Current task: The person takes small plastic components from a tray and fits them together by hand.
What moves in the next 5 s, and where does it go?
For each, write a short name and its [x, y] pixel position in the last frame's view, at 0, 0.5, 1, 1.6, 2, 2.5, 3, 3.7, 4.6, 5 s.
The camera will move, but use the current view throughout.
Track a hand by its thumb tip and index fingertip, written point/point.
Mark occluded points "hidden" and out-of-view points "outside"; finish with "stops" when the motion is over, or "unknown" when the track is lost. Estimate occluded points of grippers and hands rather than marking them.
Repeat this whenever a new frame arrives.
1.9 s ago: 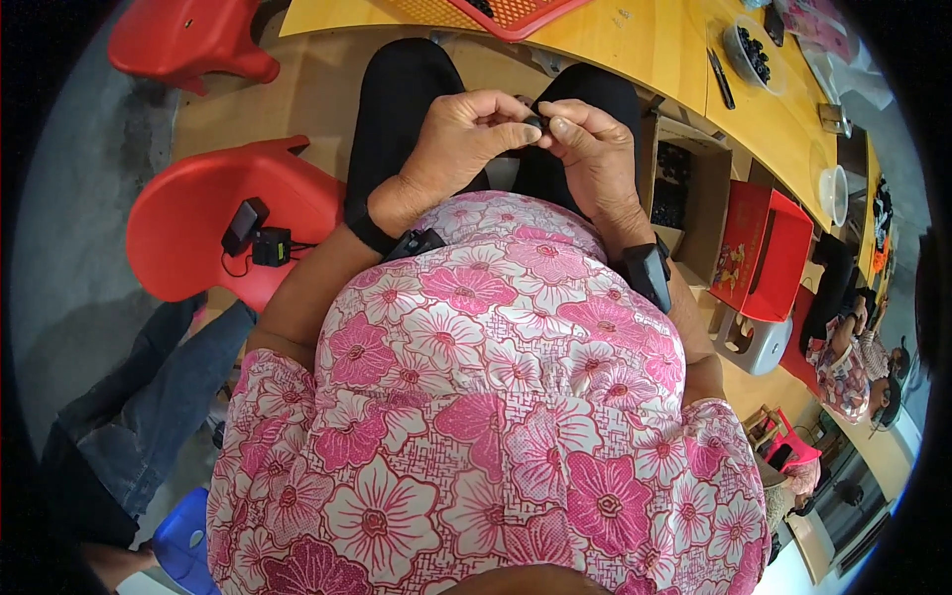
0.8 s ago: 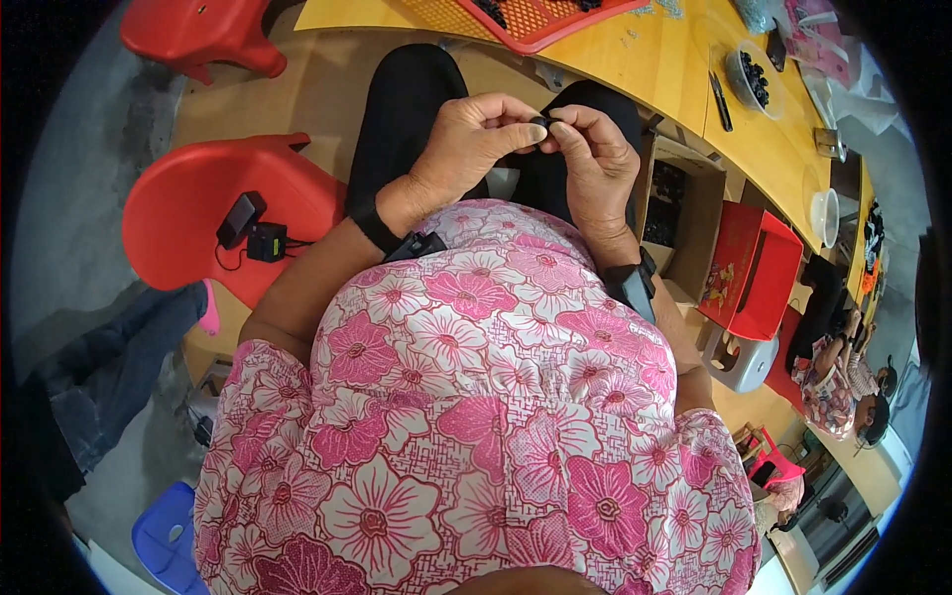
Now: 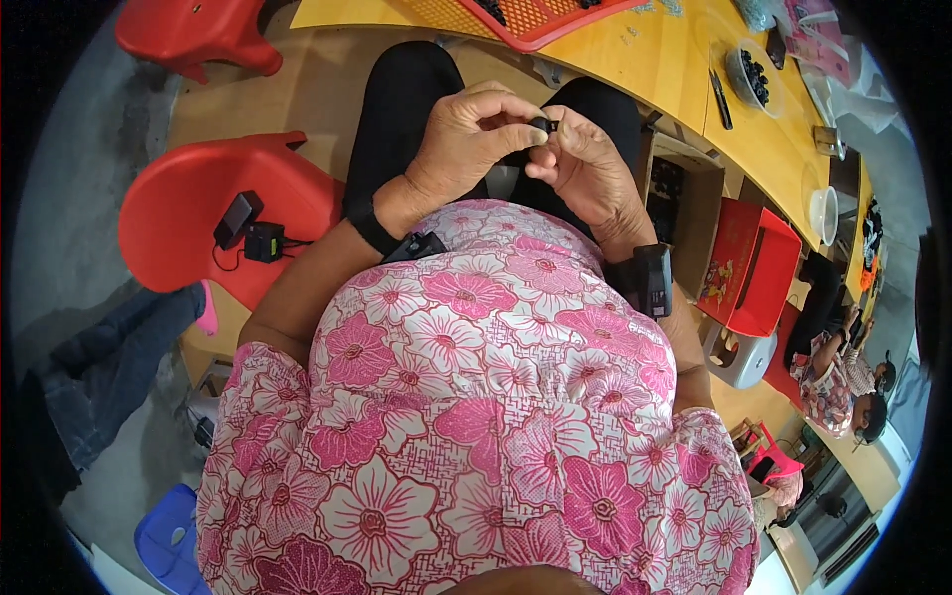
right hand: [565, 122]/[550, 122] [566, 125]/[539, 138] [568, 121]/[544, 134] [567, 121]/[543, 128] [568, 120]/[541, 128] [562, 123]/[533, 130] [561, 127]/[536, 136] [554, 122]/[542, 123] [550, 124]/[542, 118] [554, 124]/[532, 130]

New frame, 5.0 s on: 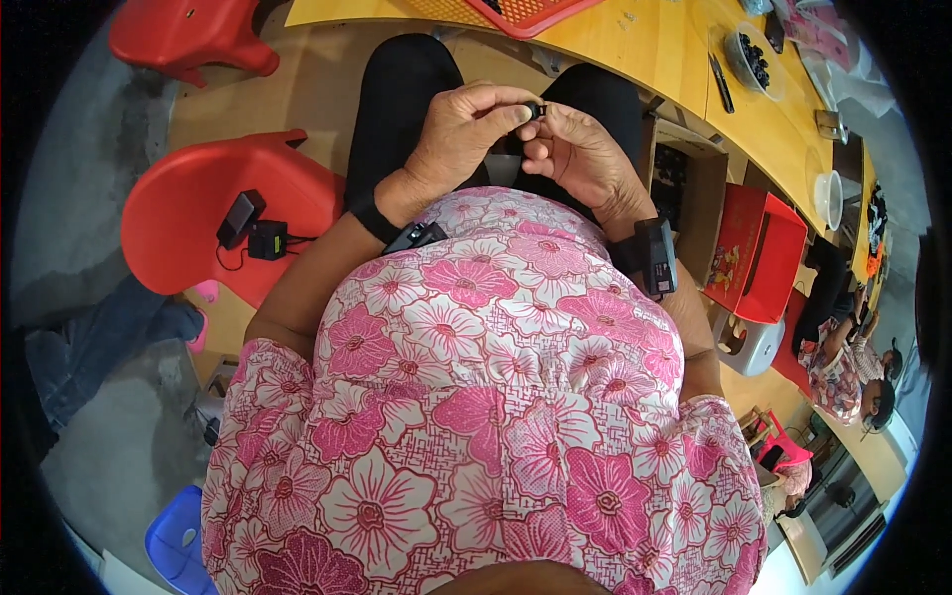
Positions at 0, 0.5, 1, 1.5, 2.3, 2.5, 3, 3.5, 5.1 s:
left hand: [524, 113]/[533, 102] [527, 115]/[535, 107] [529, 118]/[536, 100] [541, 127]/[549, 96] [485, 133]/[501, 114] [500, 127]/[514, 110] [488, 116]/[505, 105] [485, 114]/[505, 103] [512, 96]/[531, 104]
right hand: [555, 109]/[532, 116] [557, 110]/[534, 122] [552, 111]/[528, 117] [536, 122]/[523, 109] [747, 47]/[737, 58] [771, 65]/[774, 75] outside outside [613, 32]/[620, 30]

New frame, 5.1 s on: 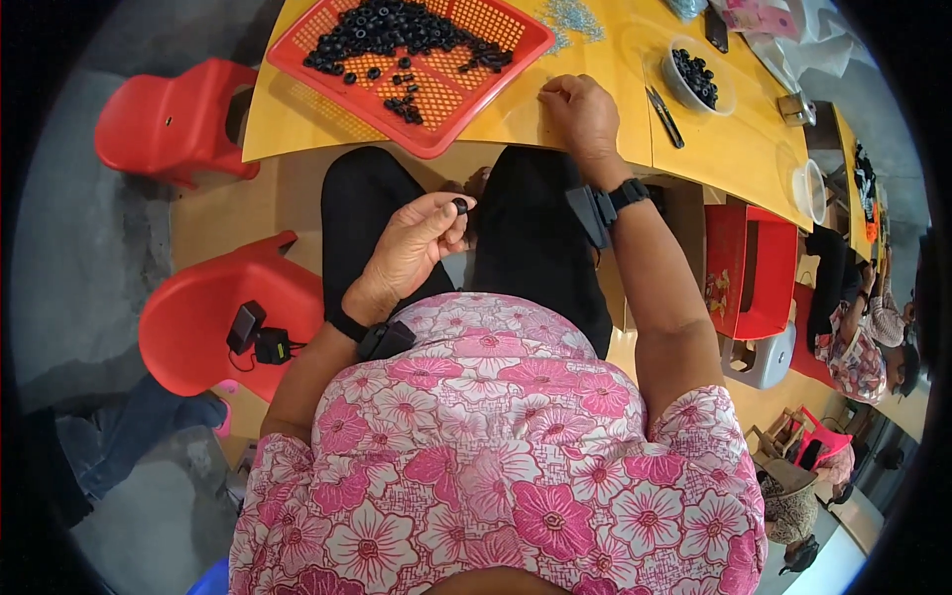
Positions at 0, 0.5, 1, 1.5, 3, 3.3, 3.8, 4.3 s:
round black plastic cap: [460, 205] [464, 197] [474, 205] [473, 201] [448, 208] [442, 210] [470, 214] [480, 226]
tiny metal spring: hidden [486, 185] [477, 203] hidden hidden hidden hidden hidden
small black plastic insert: hidden hidden hidden hidden hidden [430, 57] [477, 198] [493, 224]
left hand: [447, 207]/[469, 206] [449, 201]/[473, 197] [469, 217]/[473, 200] [460, 208]/[477, 197] [439, 217]/[448, 206] [434, 218]/[443, 207] [459, 220]/[468, 207] [472, 235]/[479, 218]
right hand: [546, 95]/[553, 90] [500, 183]/[497, 179] [485, 200]/[482, 197] [488, 202]/[478, 179] [439, 84]/[431, 75] [438, 64]/[434, 56] [493, 195]/[483, 188] [509, 223]/[497, 214]

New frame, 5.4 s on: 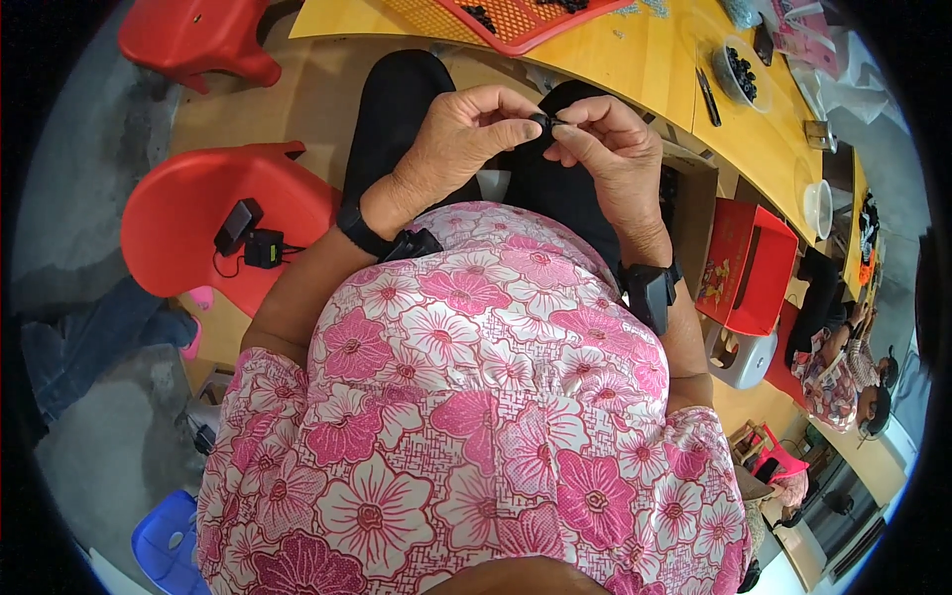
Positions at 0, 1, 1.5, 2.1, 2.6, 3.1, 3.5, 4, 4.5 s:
right hand: [561, 130]/[563, 120] [554, 131]/[560, 122] [555, 128]/[552, 120] [549, 128]/[552, 122] [542, 129]/[545, 116] [554, 124]/[529, 130] [559, 122]/[531, 135] [561, 117]/[530, 133] [534, 127]/[517, 126]

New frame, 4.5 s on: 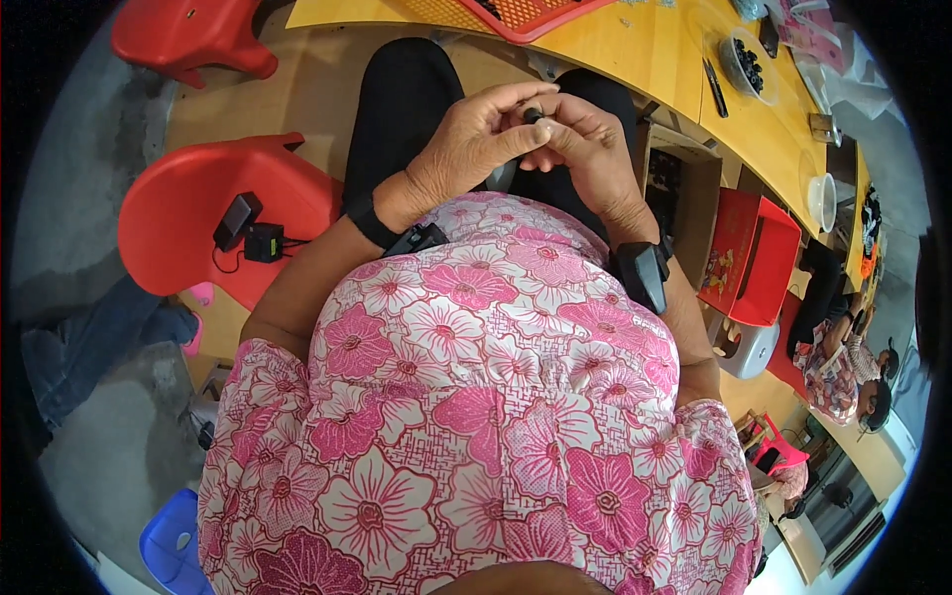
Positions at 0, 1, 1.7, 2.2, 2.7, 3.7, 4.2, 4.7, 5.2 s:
left hand: [546, 133]/[556, 101] [538, 122]/[552, 103] [537, 121]/[545, 109] [529, 114]/[531, 103] [524, 112]/[533, 105] [527, 121]/[531, 103] [532, 123]/[537, 101] [544, 130]/[547, 95] [538, 116]/[545, 95]
right hand: [543, 116]/[525, 115] [572, 109]/[539, 118] [567, 110]/[537, 124] [552, 105]/[548, 98] [551, 104]/[541, 93] [562, 101]/[535, 120] [558, 108]/[533, 121] [537, 121]/[522, 110] [535, 112]/[522, 112]

